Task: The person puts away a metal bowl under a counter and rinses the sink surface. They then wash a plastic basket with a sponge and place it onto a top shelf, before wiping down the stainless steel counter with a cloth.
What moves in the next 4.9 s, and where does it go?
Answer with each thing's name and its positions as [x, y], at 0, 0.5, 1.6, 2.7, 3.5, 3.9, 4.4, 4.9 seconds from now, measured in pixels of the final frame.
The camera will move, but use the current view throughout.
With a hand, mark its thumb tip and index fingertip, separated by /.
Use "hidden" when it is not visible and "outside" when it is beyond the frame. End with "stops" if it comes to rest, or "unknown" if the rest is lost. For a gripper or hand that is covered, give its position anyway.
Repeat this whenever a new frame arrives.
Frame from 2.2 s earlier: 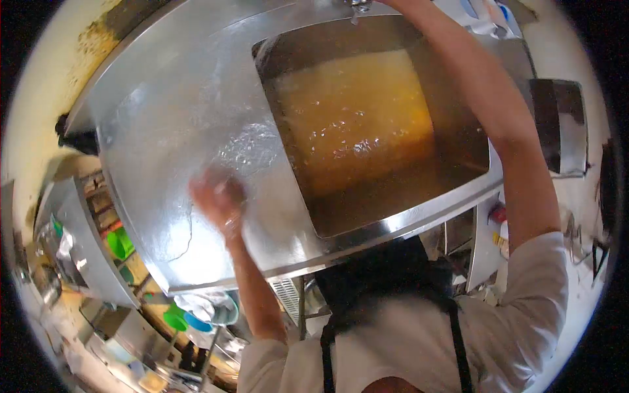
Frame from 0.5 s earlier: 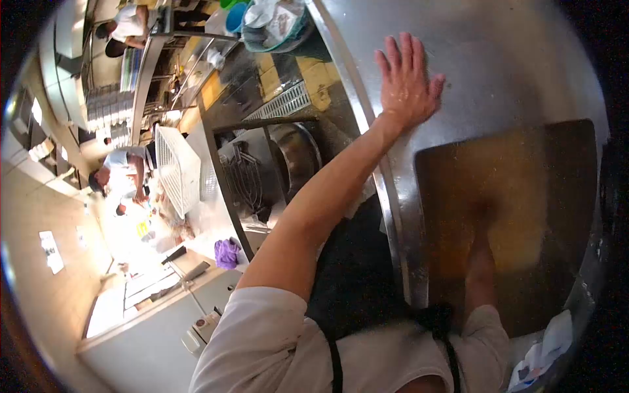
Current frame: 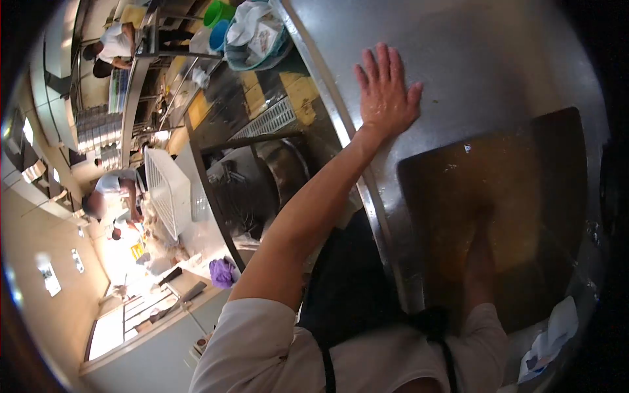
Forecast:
white perforated plastic basket: [167, 193] [167, 193] hidden [535, 307] [552, 264] [552, 282] [541, 286] [556, 259]
left hand: [418, 86]/[391, 52] [413, 73]/[389, 44] [199, 183]/[213, 177] [556, 250]/[567, 222] [586, 220]/[575, 226] unknown
right hand: [483, 199]/[484, 198] [500, 197]/[502, 191] [537, 184]/[540, 177] [519, 346]/[533, 339] [567, 248]/[583, 238] [565, 264]/[583, 260] [489, 334]/[504, 338] [530, 263]/[556, 271]

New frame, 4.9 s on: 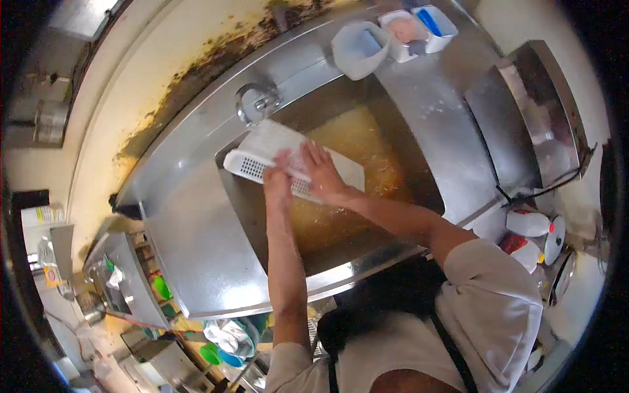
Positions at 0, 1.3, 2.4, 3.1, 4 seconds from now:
white perforated plastic basket: [293, 164] [293, 183] [290, 188] [297, 191] [317, 191]
blue sponge with green scouring side: [368, 42] hidden [313, 205] [350, 187] [311, 243]
left hand: [272, 153]/[283, 152] [249, 225]/[249, 226] [266, 232]/[259, 227] [270, 235]/[265, 228] [285, 237]/[286, 235]
right hand: [312, 181]/[304, 151] [359, 56]/[358, 44] [315, 210]/[310, 205] [345, 201]/[343, 197] [318, 239]/[317, 237]

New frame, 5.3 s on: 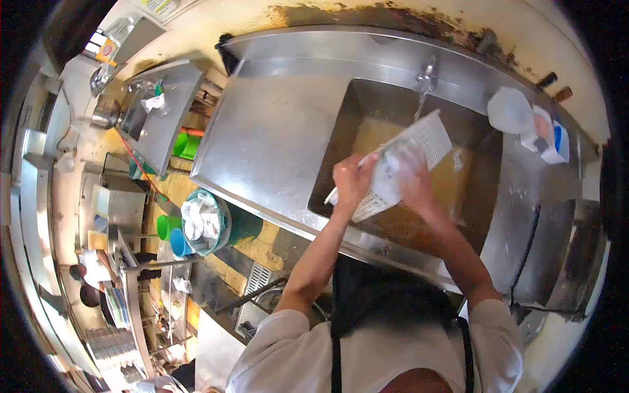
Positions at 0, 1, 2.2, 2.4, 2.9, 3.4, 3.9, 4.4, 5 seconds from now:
white perforated plastic basket: [395, 165] [400, 154] [403, 157] [402, 149] [416, 160] [408, 175] [397, 149] [411, 152] [406, 142]
blue sponge with green scouring side: [404, 159] [466, 110] [458, 114] [468, 106] [437, 93] [416, 114] [409, 126] [427, 96] [430, 125]
left hand: [375, 157]/[361, 169] [313, 158]/[320, 169] [356, 141]/[359, 150] [335, 142]/[345, 146] [375, 125]/[371, 139] [391, 136]/[393, 151] [342, 124]/[355, 124] [365, 114]/[378, 115] [366, 104]/[377, 105]
right hand: [404, 163]/[407, 146] [477, 115]/[461, 112] [451, 115]/[449, 102] [470, 102]/[460, 96] [433, 101]/[432, 88] [407, 130]/[406, 118] [416, 135]/[420, 119] [427, 105]/[429, 102] [426, 134]/[427, 125]

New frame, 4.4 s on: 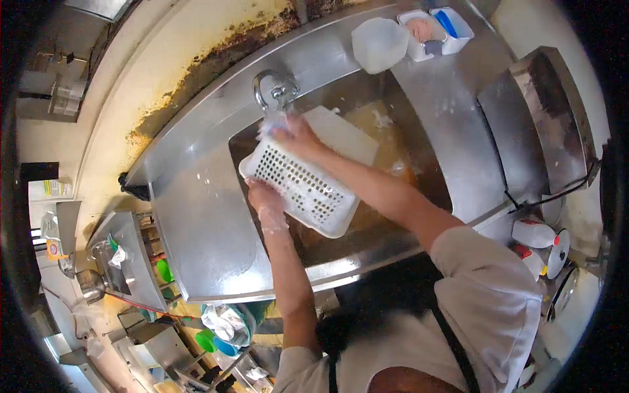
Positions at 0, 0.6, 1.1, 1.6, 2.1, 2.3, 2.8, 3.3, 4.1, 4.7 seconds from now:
white perforated plastic basket: [310, 172] [292, 176] [273, 188] [241, 182] [247, 167] [251, 172] [280, 205] [295, 200] [284, 217] [322, 173]
blue sponge with green scouring side: [274, 125] [300, 144] [315, 161] [293, 117] [248, 153] [268, 110] [280, 171] [289, 132] [320, 130] [394, 121]
left hand: [247, 178]/[260, 167] [233, 182]/[245, 170] [212, 216]/[221, 200] [200, 242]/[207, 226] [227, 238]/[230, 218] [224, 246]/[229, 224] [224, 245]/[236, 227] [254, 219]/[268, 223] [225, 273]/[216, 271] [275, 230]/[277, 221]
right hand: [279, 134]/[281, 127] [302, 155]/[297, 147] [310, 168]/[306, 160] [289, 122]/[287, 114] [254, 155]/[246, 146] [267, 130]/[260, 120] [287, 171]/[281, 165] [286, 143]/[282, 139] [313, 112]/[309, 124] [394, 96]/[384, 109]

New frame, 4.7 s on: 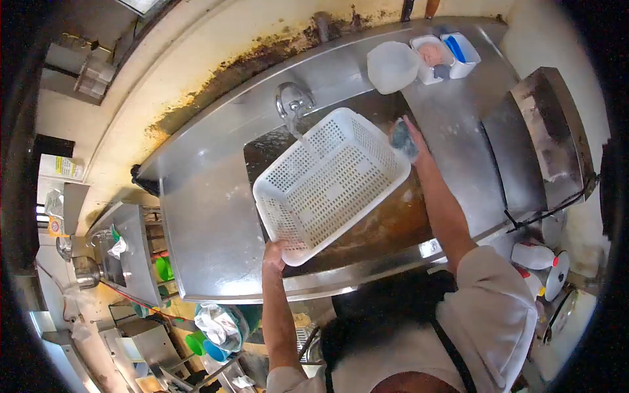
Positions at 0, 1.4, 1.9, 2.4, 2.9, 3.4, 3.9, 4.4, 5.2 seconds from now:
white perforated plastic basket: [331, 185] [322, 190] [333, 187] [317, 178] [306, 192] [313, 199] [317, 196] [328, 197] [329, 198]
blue sponge with green scouring side: [402, 139] [316, 179] [289, 211] [295, 234] [346, 226] [319, 242] [318, 234] [318, 227] [309, 195]
left hand: [281, 235]/[283, 227] [283, 232]/[279, 217] [284, 226]/[281, 209] [278, 226]/[273, 210] [257, 223]/[253, 212] [300, 217]/[276, 211] [293, 227]/[277, 212] [293, 225]/[283, 209] [289, 232]/[276, 210]
right hand: [403, 116]/[394, 127] [316, 185]/[309, 181] [294, 226]/[290, 222] [303, 231]/[301, 225] [346, 245]/[342, 223] [317, 248]/[317, 236] [350, 235]/[353, 230] [329, 221]/[320, 214] [316, 192]/[308, 182]

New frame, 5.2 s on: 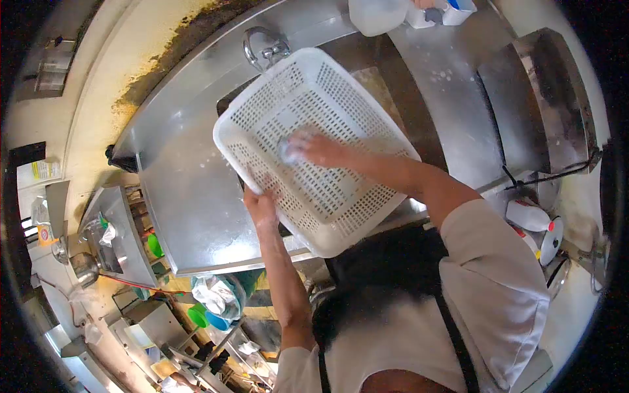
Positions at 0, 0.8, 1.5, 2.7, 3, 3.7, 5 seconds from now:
white perforated plastic basket: [313, 149] [297, 160] [288, 159] [294, 137] [310, 130] [323, 121] [317, 104]
blue sponge with green scouring side: [290, 147] [332, 67] [372, 1] stops
left hand: [272, 191]/[255, 168] [256, 190]/[247, 176] [246, 200]/[233, 187] [233, 130]/[230, 112] [270, 58]/[264, 52] [278, 61]/[280, 62] [252, 66]/[285, 65]
right hand: [298, 144]/[288, 134] [352, 169]/[351, 165] [372, 13]/[378, 7] [320, 80]/[324, 70] [343, 90]/[354, 82] [331, 90]/[342, 82] [306, 96]/[302, 72]

